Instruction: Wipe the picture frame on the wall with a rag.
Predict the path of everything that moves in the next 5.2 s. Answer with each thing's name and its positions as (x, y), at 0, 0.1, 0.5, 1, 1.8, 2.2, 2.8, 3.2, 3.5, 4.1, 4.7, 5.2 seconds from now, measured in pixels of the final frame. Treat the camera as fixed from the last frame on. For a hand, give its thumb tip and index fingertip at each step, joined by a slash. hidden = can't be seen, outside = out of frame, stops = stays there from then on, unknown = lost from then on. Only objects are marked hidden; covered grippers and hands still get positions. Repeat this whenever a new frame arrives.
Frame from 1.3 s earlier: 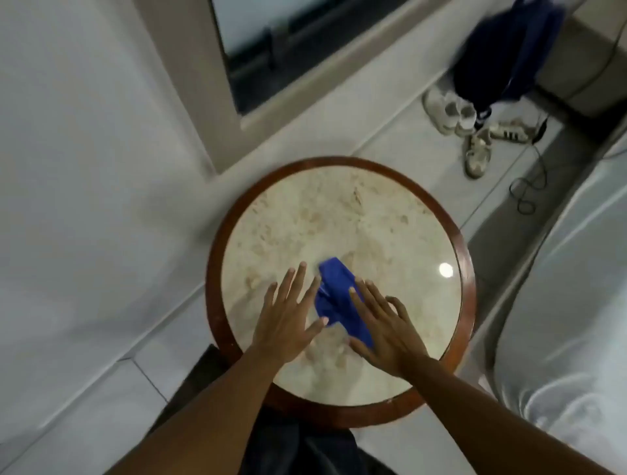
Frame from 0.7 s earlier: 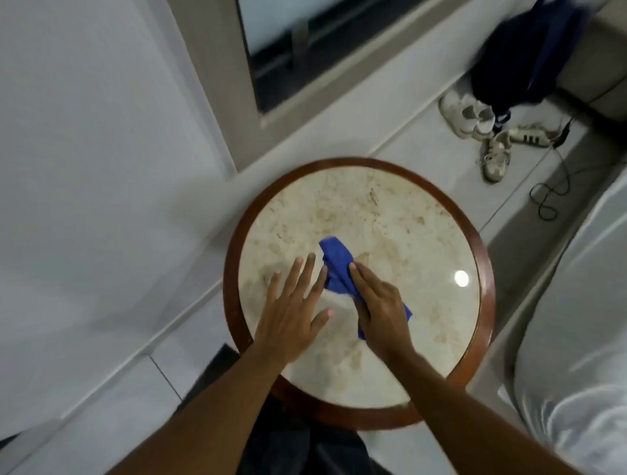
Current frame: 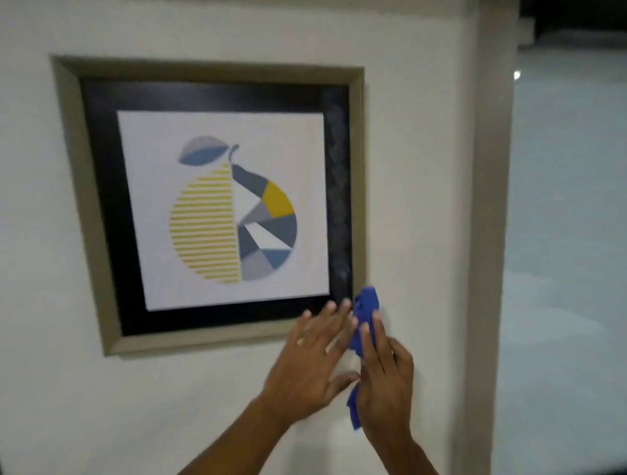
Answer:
blue cleaning rag: (366, 351) (348, 283) (338, 267) (331, 187) (332, 266) (328, 155) (330, 151) (333, 262) (327, 148) (326, 154) (367, 343) outside
left hand: (354, 358)/(348, 305) (324, 297)/(316, 248) (282, 241)/(270, 194) (285, 241)/(271, 196) (285, 240)/(272, 195) (285, 242)/(273, 198) (284, 241)/(272, 198) (283, 242)/(272, 197) (281, 241)/(272, 197) (280, 241)/(271, 196) (341, 328)/(344, 286) outside
right hand: (366, 344)/(367, 312) (343, 285)/(350, 261) (294, 267)/(338, 229) (293, 197)/(332, 167) (309, 236)/(344, 212) (292, 147)/(327, 112) (291, 138)/(330, 98) (297, 236)/(336, 209) (294, 129)/(333, 93) (303, 136)/(335, 106) (357, 317)/(344, 301) outside

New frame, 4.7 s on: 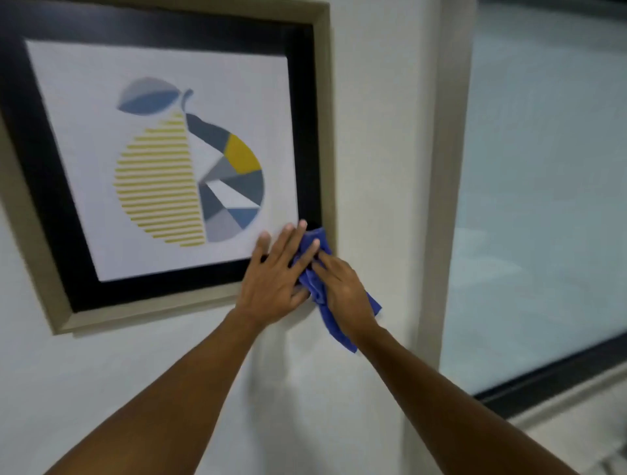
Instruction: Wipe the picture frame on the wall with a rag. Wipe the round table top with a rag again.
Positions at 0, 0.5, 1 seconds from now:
blue cleaning rag: (335, 289) (439, 423) outside
left hand: (309, 279)/(310, 237) (429, 433)/(419, 391) outside
right hand: (324, 266)/(311, 252) (436, 431)/(428, 411) outside

